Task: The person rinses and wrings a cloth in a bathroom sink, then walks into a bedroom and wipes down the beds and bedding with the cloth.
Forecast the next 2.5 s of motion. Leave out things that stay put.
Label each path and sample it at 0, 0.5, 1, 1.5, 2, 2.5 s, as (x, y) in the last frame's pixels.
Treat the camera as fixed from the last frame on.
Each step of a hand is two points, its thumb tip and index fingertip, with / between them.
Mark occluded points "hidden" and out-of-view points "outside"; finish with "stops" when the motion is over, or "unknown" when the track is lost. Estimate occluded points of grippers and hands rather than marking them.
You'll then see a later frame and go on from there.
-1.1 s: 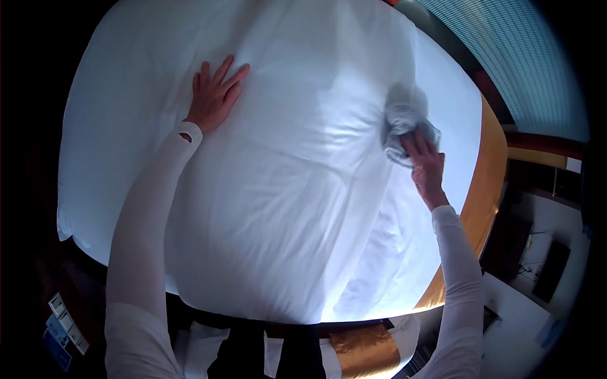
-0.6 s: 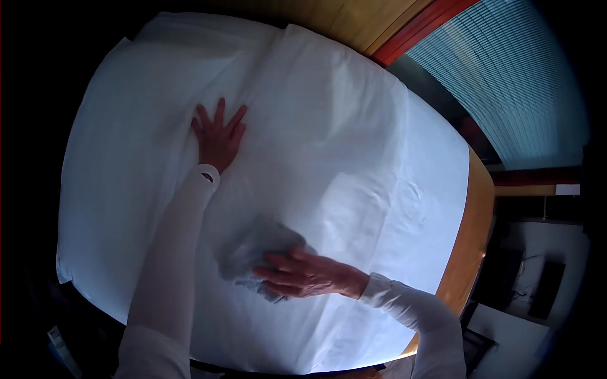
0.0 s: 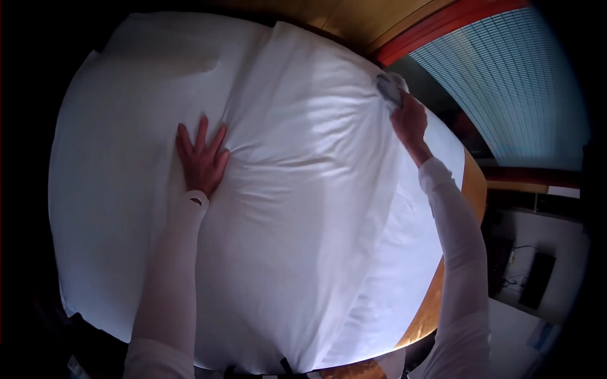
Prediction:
light gray cleaning cloth: (391, 90) (280, 149) (324, 80) (360, 91) (351, 219) (415, 90)
right hand: (396, 113)/(390, 93) (307, 151)/(290, 156) (340, 113)/(325, 93) (374, 103)/(362, 95) (373, 242)/(364, 236) (425, 100)/(419, 96)

